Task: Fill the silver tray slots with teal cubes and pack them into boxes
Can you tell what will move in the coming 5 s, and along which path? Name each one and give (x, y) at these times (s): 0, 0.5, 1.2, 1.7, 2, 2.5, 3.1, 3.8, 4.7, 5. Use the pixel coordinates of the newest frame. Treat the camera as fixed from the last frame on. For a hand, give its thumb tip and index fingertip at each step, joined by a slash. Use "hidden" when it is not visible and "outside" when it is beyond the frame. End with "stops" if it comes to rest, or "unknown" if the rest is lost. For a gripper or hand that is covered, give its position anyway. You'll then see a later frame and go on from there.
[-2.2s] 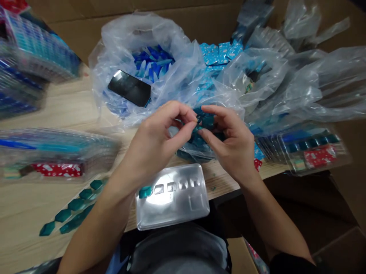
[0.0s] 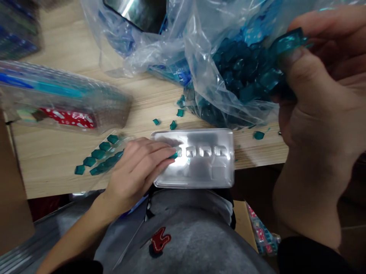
teal cube: (174, 154) (176, 152) (178, 152) (201, 158) (201, 158) (201, 158) (201, 158) hidden hidden hidden
teal cube: (288, 46) (284, 49) (284, 48) (313, 48) hidden (229, 105) (178, 144) (189, 152) hidden hidden
handful of teal cubes: hidden hidden hidden hidden hidden hidden hidden (266, 93) (220, 160) (220, 163)
right hand: (282, 52)/(288, 23) (287, 53)/(295, 25) (275, 58)/(283, 29) (287, 60)/(315, 41) unknown

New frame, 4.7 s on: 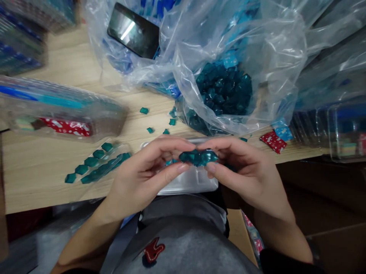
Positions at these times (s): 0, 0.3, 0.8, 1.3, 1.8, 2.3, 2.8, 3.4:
handful of teal cubes: (198, 158) (198, 160) (202, 164) (202, 167) (203, 165) (242, 157) (223, 166) (222, 169)
teal cube: hidden hidden hidden hidden hidden (181, 162) (185, 158) (188, 159)
left hand: (188, 166)/(199, 149) (194, 171)/(191, 149) (195, 167)/(186, 161) (196, 178)/(183, 182) (192, 182)/(176, 185) (176, 168)/(183, 157) (186, 168)/(197, 155) (194, 170)/(202, 157)
right hand: (201, 167)/(197, 150) (201, 162)/(200, 156) (204, 159)/(195, 162) (211, 154)/(204, 154) (212, 143)/(209, 146) (241, 147)/(239, 142) (223, 160)/(210, 157) (219, 165)/(210, 158)

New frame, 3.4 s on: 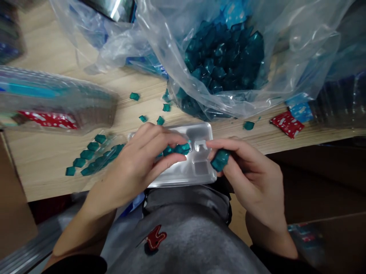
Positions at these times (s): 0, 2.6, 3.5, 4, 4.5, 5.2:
clear plastic slotted tray: (174, 157) (172, 153) hidden hidden (97, 160) (80, 157)
teal cube: hidden (156, 150) hidden hidden (78, 155) (73, 153)
teal cube: hidden (171, 148) hidden hidden (89, 150) (83, 147)
handful of teal cubes: (220, 160) hidden hidden hidden (242, 151) hidden
teal cube: (182, 148) (189, 145) hidden hidden (101, 145) (94, 142)
left hand: (187, 162)/(195, 147) (157, 178)/(167, 184) unknown
right hand: (217, 155)/(204, 147) (214, 177)/(206, 160) unknown

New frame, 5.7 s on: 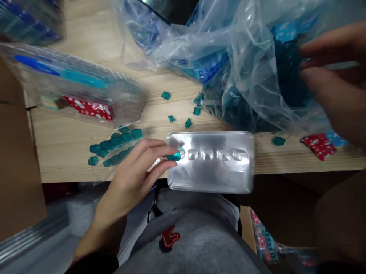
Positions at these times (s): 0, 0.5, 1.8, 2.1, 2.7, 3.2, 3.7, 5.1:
handful of teal cubes: hidden hidden hidden (255, 160) (225, 178) (207, 196) (312, 167) (245, 170)
teal cube: hidden hidden hidden hidden (210, 176) (200, 201) (195, 160) (193, 159)
left hand: (172, 162)/(176, 153) (176, 162)/(177, 153) (207, 136)/(226, 110) (223, 164)/(242, 150) (203, 179)/(200, 159) (194, 201)/(205, 205) (191, 166)/(199, 156) (192, 164)/(194, 157)

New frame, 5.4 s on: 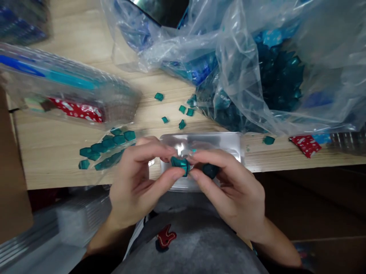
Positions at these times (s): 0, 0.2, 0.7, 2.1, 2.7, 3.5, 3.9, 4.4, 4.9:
handful of teal cubes: (210, 170) (211, 174) (231, 162) (242, 87) (278, 81) (239, 91) (274, 79) (312, 147) (277, 170)
teal cube: (181, 164) (183, 161) (186, 159) (194, 159) hidden hidden hidden hidden hidden
teal cube: hidden hidden hidden (180, 153) (203, 154) (197, 159) (201, 159) (208, 161) (220, 166)
teal cube: hidden hidden hidden hidden hidden hidden hidden (268, 143) (215, 151)
left hand: (176, 168)/(172, 151) (185, 165)/(189, 159) (181, 156)/(190, 153) (173, 160)/(172, 150) (196, 165)/(211, 161) (187, 165)/(206, 162) (193, 164)/(209, 159) (210, 170)/(225, 164) (215, 153)/(221, 139)
right hand: (190, 173)/(187, 157) (195, 178)/(183, 161) (230, 171)/(216, 143) (238, 99)/(233, 84) (274, 84)/(259, 76) (243, 101)/(230, 94) (264, 78)/(251, 66) (305, 116)/(278, 107) (268, 161)/(253, 145)

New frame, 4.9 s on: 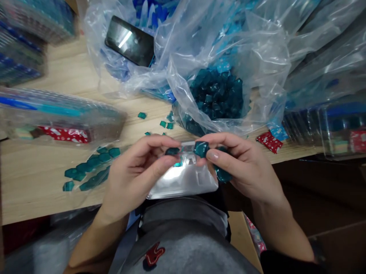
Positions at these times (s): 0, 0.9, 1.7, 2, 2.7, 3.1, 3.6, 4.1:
handful of teal cubes: (212, 158) (198, 153) (209, 162) (213, 164) (209, 166) (208, 170) (208, 179) (233, 161)
teal cube: (172, 151) hidden (189, 161) stops
left hand: (172, 153)/(177, 142) (175, 155)/(183, 144) (189, 167)/(188, 156) (196, 171)/(204, 161) (191, 170)/(196, 168) (187, 174)/(199, 164) (187, 179)/(192, 187) (188, 193)/(195, 188)
right hand: (204, 152)/(196, 143) (205, 159)/(193, 151) (207, 167)/(198, 152) (205, 170)/(204, 154) (200, 176)/(197, 162) (200, 175)/(189, 161) (194, 193)/(192, 173) (217, 168)/(219, 159)

